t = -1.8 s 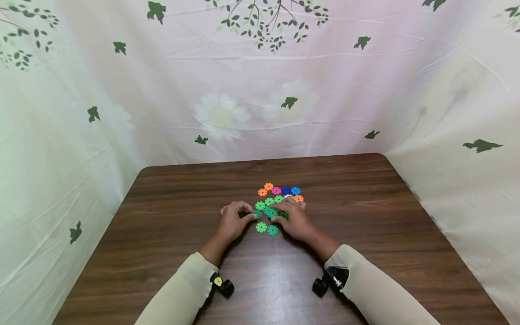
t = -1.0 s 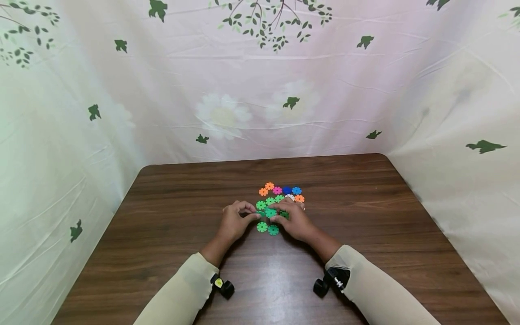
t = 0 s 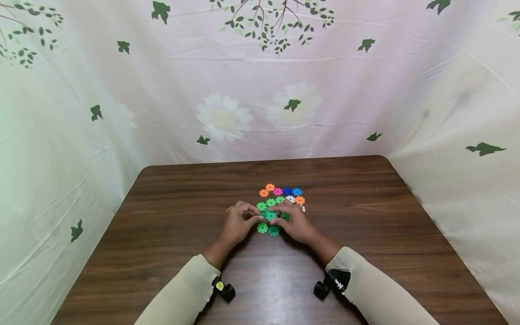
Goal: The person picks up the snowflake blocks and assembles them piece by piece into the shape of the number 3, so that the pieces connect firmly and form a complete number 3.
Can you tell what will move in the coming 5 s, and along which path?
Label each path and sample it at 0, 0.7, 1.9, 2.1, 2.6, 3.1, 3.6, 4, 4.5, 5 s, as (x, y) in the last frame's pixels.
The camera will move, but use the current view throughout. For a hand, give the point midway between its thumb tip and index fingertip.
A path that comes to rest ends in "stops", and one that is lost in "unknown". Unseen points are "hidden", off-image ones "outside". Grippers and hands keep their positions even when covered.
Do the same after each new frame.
teal snowflake block: (274, 231) (274, 231) (274, 231) (274, 231) (274, 230) (279, 225) (277, 214) stops
right hand: (272, 218) (271, 219) (274, 229) (273, 233) (275, 235) (280, 230) (282, 219) stops

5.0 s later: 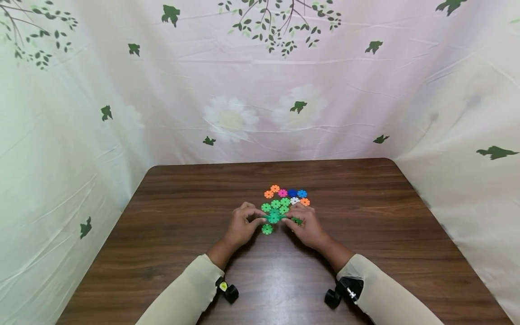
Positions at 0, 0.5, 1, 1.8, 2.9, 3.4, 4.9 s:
teal snowflake block: (274, 218) (275, 218) (273, 215) (271, 218) (263, 211) stops
teal snowflake block: (281, 218) (282, 217) (281, 214) (278, 216) (269, 208) stops
left hand: (270, 220) (271, 219) (269, 217) (277, 219) (269, 209) stops
right hand: (286, 222) (285, 222) (288, 219) (285, 220) (278, 213) (278, 216) (280, 219)

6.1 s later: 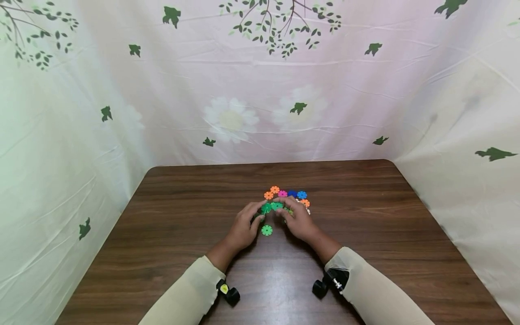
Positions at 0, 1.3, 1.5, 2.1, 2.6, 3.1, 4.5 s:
teal snowflake block: (277, 207) (276, 210) (276, 209) (273, 206) (270, 205) (267, 206) (265, 207)
light green snowflake block: (267, 230) (267, 230) (267, 230) (267, 230) (267, 230) (267, 230) (273, 220)
right hand: (278, 208) (276, 211) (276, 211) (276, 209) (277, 215) (272, 230) (273, 224)

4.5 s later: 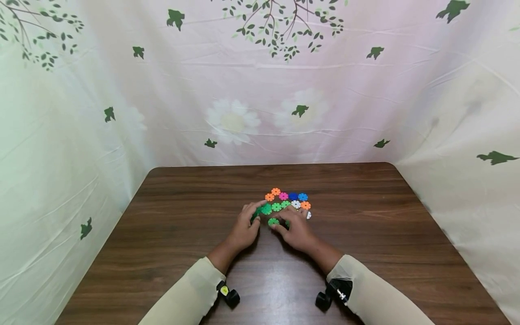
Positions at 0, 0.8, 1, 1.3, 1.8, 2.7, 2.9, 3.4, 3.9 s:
teal snowflake block: (266, 209) (266, 211) (266, 212) (266, 213) (267, 215) (265, 219) (264, 217) (262, 215) (261, 211)
light green snowflake block: (274, 222) (277, 212) (276, 212) (275, 212) (274, 212) (273, 217) (271, 215) (267, 212) (265, 208)
left hand: (266, 210) (271, 211) (271, 213) (272, 214) (273, 216) (272, 220) (270, 217) (268, 215) (267, 212)
right hand: (274, 226) (281, 214) (281, 214) (280, 215) (279, 217) (276, 222) (277, 221) (279, 218) (284, 216)

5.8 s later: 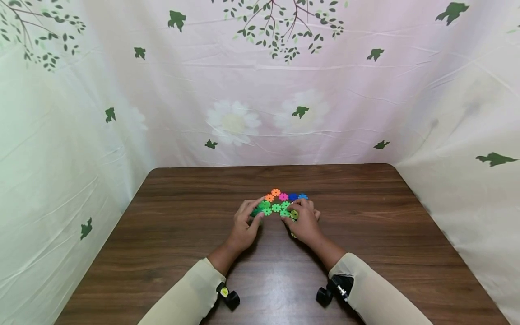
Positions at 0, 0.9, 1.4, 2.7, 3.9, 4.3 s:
light green snowflake block: (266, 205) (265, 205) (265, 205) (270, 209) stops
left hand: (267, 207) (266, 206) (268, 206) (271, 212) stops

